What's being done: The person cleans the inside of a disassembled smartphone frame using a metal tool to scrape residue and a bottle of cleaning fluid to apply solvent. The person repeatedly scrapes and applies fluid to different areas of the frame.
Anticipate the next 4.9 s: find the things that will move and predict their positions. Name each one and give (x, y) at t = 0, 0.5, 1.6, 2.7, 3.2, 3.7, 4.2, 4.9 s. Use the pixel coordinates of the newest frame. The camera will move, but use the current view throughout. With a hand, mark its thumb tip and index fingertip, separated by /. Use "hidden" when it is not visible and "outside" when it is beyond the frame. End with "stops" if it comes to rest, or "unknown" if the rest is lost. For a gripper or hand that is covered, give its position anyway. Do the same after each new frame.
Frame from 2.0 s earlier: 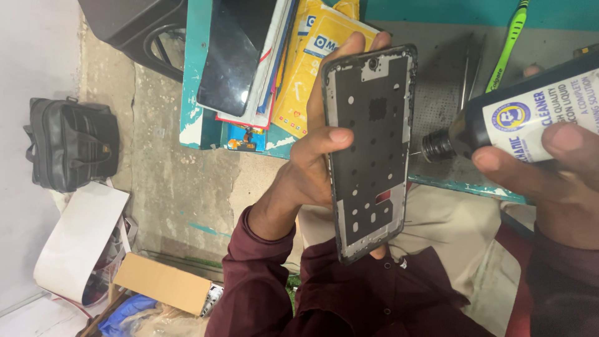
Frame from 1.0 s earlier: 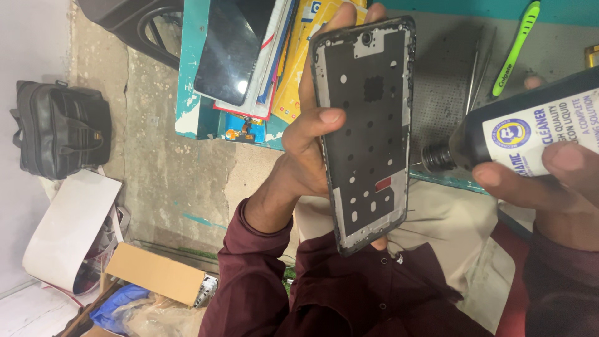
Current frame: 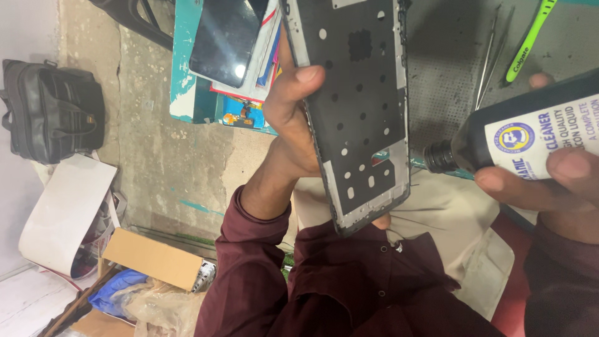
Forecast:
black smartphone frame: (356, 101) (353, 95) (342, 94) (421, 65) (422, 82) (421, 84) (420, 85) (436, 85)
black bottle of cleaning fluid: (533, 134) (530, 136) (544, 121) hidden hidden hidden hidden hidden
left hand: (389, 118)/(314, 67) (398, 144)/(311, 56) (378, 93)/(288, 50) (434, 156)/(412, 15) (430, 155)/(418, 33) (429, 150)/(416, 30) (425, 152)/(426, 29) (418, 161)/(456, 32)
right hand: (475, 174)/(491, 132) (474, 181)/(483, 137) (508, 156)/(548, 80) (519, 95)/(529, 64) (448, 143)/(452, 129) (472, 137)/(471, 133) (578, 116)/(575, 108) unknown

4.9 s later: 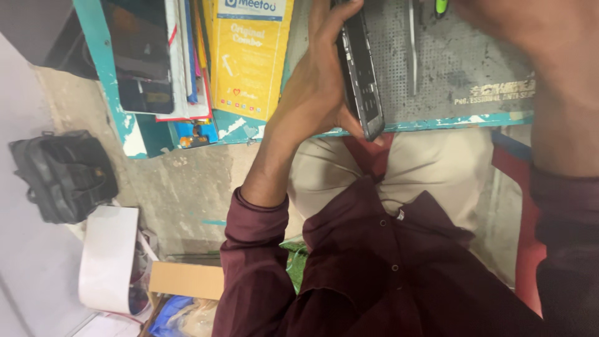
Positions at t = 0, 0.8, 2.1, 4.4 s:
metal tweezers: (413, 39) (505, 116) (445, 141) (414, 86)
left hand: (377, 138)/(347, 5) (379, 125)/(324, 16) (376, 122)/(326, 7) unknown

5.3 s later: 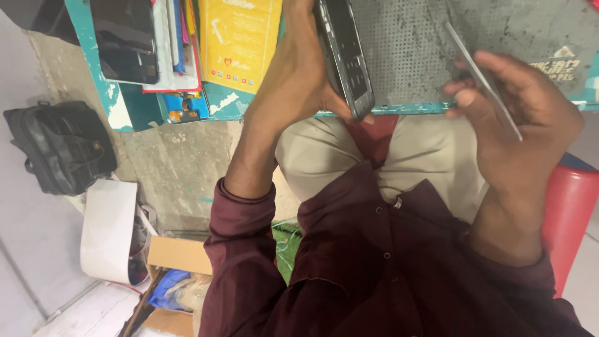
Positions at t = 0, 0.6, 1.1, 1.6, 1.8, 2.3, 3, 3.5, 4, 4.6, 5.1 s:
metal tweezers: (481, 79) (422, 154) (413, 150) (412, 146) (401, 137) (389, 99) (464, 84) (460, 120) (428, 148) (421, 151) (418, 142)
left hand: (352, 109)/outside (379, 119)/outside (374, 121)/outside (367, 119)/outside (369, 116)/outside (372, 111)/outside (374, 116)/outside (372, 118)/outside (372, 122)/outside (374, 120)/outside (373, 119)/(314, 1)
right hand: (466, 85)/(479, 63) (421, 160)/(424, 145) (419, 144)/(428, 132) (417, 141)/(428, 126) (396, 135)/(413, 115) (381, 101)/(391, 70) (444, 66)/(457, 50) (415, 95)/(431, 78) (417, 122)/(421, 102) (409, 129)/(413, 113) (403, 115)/(407, 97)

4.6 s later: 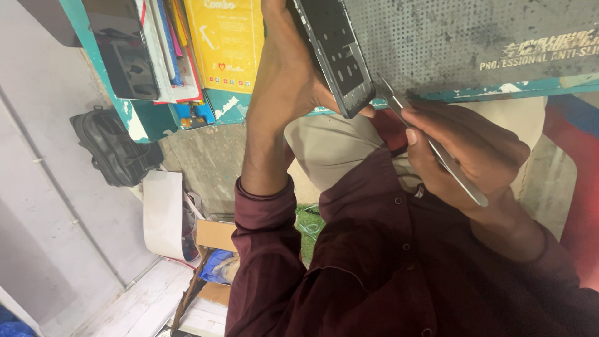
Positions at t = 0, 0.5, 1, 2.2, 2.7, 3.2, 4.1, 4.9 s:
black smartphone frame: (330, 41) (332, 41) (332, 39) (329, 25) (325, 26) (327, 34) (333, 32) (327, 32)
metal tweezers: (433, 143) (428, 134) (408, 100) (406, 50) (413, 79) (422, 113) (435, 110) (416, 73)
left hand: (378, 111)/outside (378, 109)/outside (374, 110)/outside (377, 90)/outside (372, 108)/outside (371, 91)/outside (374, 101)/outside (375, 109)/outside
right hand: (409, 124)/(411, 106) (400, 110)/(401, 91) (383, 80)/(380, 61) (377, 39)/(373, 8) (378, 58)/(373, 28) (386, 81)/(385, 54) (402, 91)/(399, 62) (400, 79)/(393, 49)

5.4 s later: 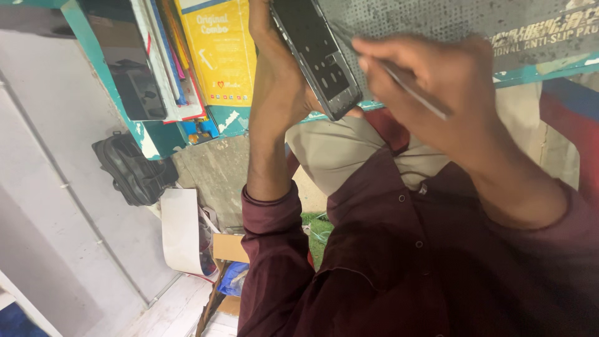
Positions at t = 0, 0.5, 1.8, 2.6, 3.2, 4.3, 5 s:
metal tweezers: (391, 73) (433, 130) (418, 141) (448, 101) (429, 96) (411, 145) outside
left hand: (364, 115)/outside (363, 108)/outside (361, 116)/(266, 4) (360, 112)/(266, 3) (353, 80)/outside (364, 112)/outside (356, 124)/outside
right hand: (372, 76)/(365, 50) (396, 119)/(395, 100) (396, 126)/(395, 106) (407, 90)/(410, 70) (369, 70)/(367, 53) (384, 89)/(376, 72) (371, 28)/(388, 9)

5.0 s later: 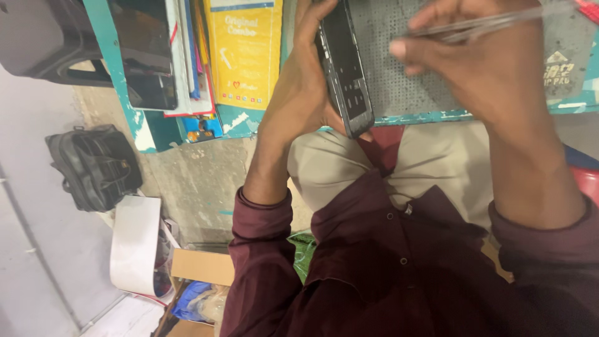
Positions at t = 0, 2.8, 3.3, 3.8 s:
metal tweezers: (477, 24) hidden hidden (395, 45)

